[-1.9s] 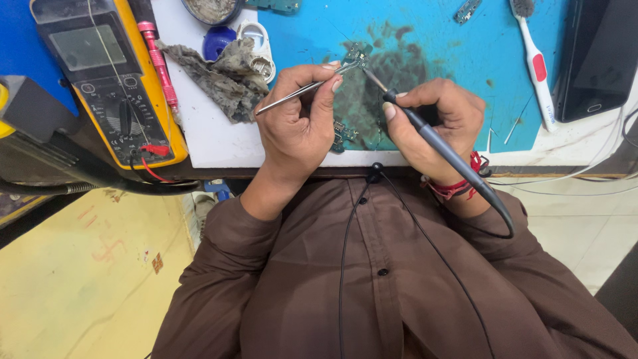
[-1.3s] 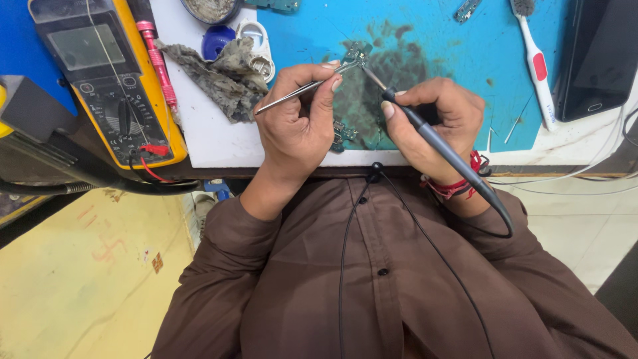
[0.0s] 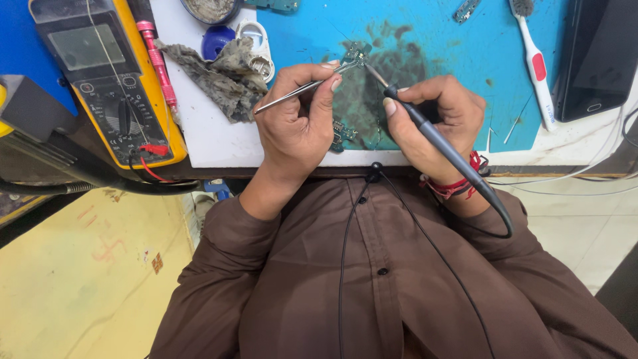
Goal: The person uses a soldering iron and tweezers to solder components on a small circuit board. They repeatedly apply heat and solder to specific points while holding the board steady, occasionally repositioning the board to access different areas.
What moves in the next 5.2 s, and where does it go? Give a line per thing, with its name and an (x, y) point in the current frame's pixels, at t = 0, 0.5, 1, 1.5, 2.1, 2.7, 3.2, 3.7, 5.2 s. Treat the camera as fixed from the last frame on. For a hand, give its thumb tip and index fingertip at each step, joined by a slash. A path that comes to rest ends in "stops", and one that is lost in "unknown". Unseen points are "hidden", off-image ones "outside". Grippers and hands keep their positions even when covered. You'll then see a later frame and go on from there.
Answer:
soldering iron: (426, 127) (425, 129) (427, 127) (425, 126) (432, 118) (427, 117) (372, 123) (383, 136) (407, 122)
metal tweezers: (303, 89) (304, 90) (304, 89) (304, 89) (296, 85) (328, 144) (254, 117) (152, 44) (277, 81)
small green circuit board: (339, 100) (339, 100) (339, 100) (339, 100) (339, 100) (339, 100) (352, 85) (348, 95) (345, 90)
left hand: (334, 77)/(327, 70) (335, 77)/(328, 70) (334, 77)/(327, 70) (335, 77)/(328, 70) (329, 75)/(317, 66) (341, 144)/(340, 132) (274, 111)/(261, 100) (186, 9)/(179, 9) (312, 64)/(303, 64)
right hand: (392, 99)/(406, 97) (391, 102)/(406, 100) (393, 100)/(407, 98) (393, 98)/(405, 96) (395, 88)/(412, 77) (397, 79)/(404, 56) (346, 106)/(353, 71) (355, 118)/(359, 93) (377, 96)/(389, 88)

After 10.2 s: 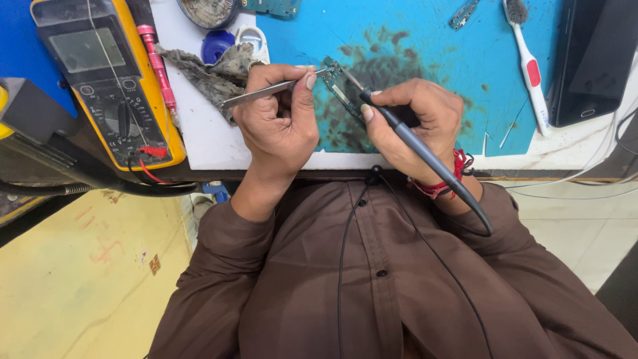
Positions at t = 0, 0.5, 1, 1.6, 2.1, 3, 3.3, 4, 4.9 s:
soldering iron: (403, 130) (403, 132) (402, 131) (411, 132) (413, 140) (403, 160) (382, 159) (437, 125) (427, 123)
metal tweezers: (275, 89) (275, 89) (276, 89) (274, 87) (269, 87) (260, 95) (260, 94) (305, 76) (306, 75)
small green circuit board: (342, 97) (342, 97) (342, 97) (342, 97) (347, 99) (356, 96) (343, 95) stops
left hand: (312, 73)/(304, 75) (310, 73)/(302, 75) (310, 73)/(302, 75) (309, 74)/(298, 74) (300, 75)/(289, 70) (291, 84)/(276, 75) (289, 83)/(274, 74) (333, 67)/(326, 64) (336, 64)/(330, 63)
right hand: (370, 107)/(381, 98) (369, 109)/(381, 102) (370, 107)/(379, 100) (378, 104)/(390, 97) (389, 131)/(386, 95) (375, 145)/(371, 117) (349, 154)/(355, 119) (405, 97)/(417, 91) (394, 98)/(406, 93)

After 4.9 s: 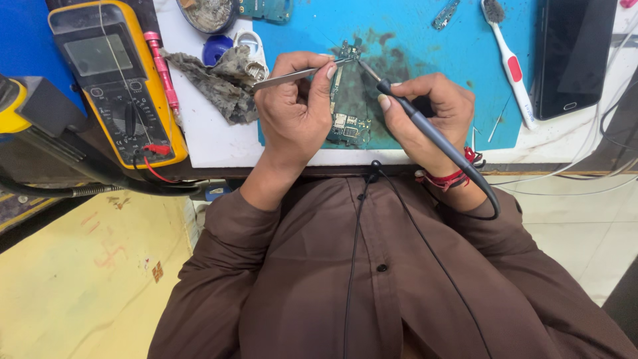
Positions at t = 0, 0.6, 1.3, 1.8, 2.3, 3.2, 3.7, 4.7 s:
soldering iron: (420, 120) (419, 118) (419, 118) (530, 60) (535, 74) (421, 104) stops
right hand: (387, 96)/(398, 91) (387, 95)/(399, 90) (387, 97)/(398, 89) (518, 36)/(507, 36) (501, 50)/(493, 53) (381, 82)/(393, 76) stops

